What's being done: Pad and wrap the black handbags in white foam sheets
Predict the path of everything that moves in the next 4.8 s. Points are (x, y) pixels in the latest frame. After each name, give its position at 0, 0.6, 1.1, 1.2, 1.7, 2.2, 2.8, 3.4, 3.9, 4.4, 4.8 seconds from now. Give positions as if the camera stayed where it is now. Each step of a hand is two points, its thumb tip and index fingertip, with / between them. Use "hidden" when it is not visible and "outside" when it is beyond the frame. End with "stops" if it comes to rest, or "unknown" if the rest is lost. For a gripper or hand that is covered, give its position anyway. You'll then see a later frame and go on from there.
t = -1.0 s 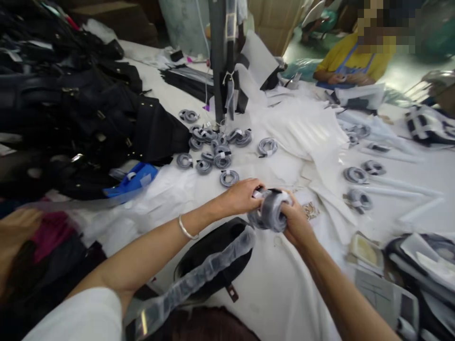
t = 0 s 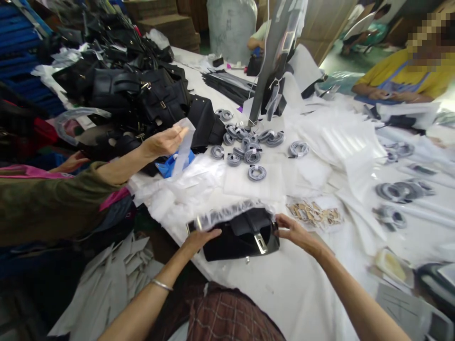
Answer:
black handbag with plastic-wrapped handle: (240, 237) (250, 278) (250, 291) (249, 298) (253, 265) (255, 263) (265, 260) (258, 259) (255, 243) stops
right hand: (275, 234)/(270, 224) (292, 242)/(289, 239) (253, 220)/(251, 215) (257, 220)/(253, 217) (269, 220)/(269, 208) (251, 224)/(251, 231) (223, 240)/(221, 244) (288, 215)/(287, 214) (288, 243)/(281, 244) (260, 255)/(256, 244) (257, 245)/(254, 248)

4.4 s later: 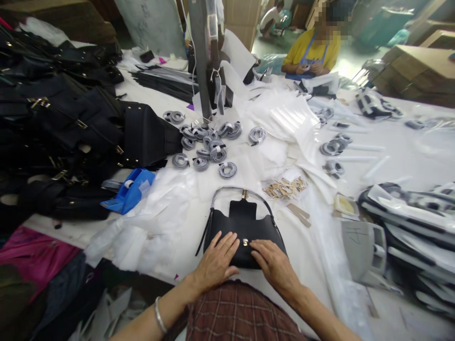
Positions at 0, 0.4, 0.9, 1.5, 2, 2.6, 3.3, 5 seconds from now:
left hand: (240, 268)/(242, 241) (239, 241)/(240, 245) (239, 242)/(240, 243) (241, 244)/(242, 246) (243, 244)/(244, 244) (188, 253)/(192, 241) outside (239, 256)/(241, 241)
right hand: (254, 253)/(248, 243) (249, 242)/(248, 245) (246, 243)/(248, 246) (249, 244)/(249, 246) (248, 244)/(249, 246) (240, 263)/(239, 242) (241, 240)/(243, 239) (251, 252)/(241, 241)

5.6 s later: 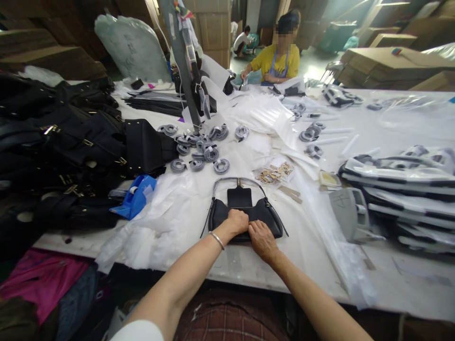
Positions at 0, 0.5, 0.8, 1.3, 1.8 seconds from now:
left hand: (247, 222)/(244, 224) (246, 230)/(243, 227) (247, 236)/(244, 220) (251, 240)/(244, 219) (217, 233)/(225, 224)
right hand: (251, 231)/(248, 232) (250, 234)/(247, 230) (260, 235)/(248, 222) (249, 232)/(245, 213) (244, 228)/(240, 213)

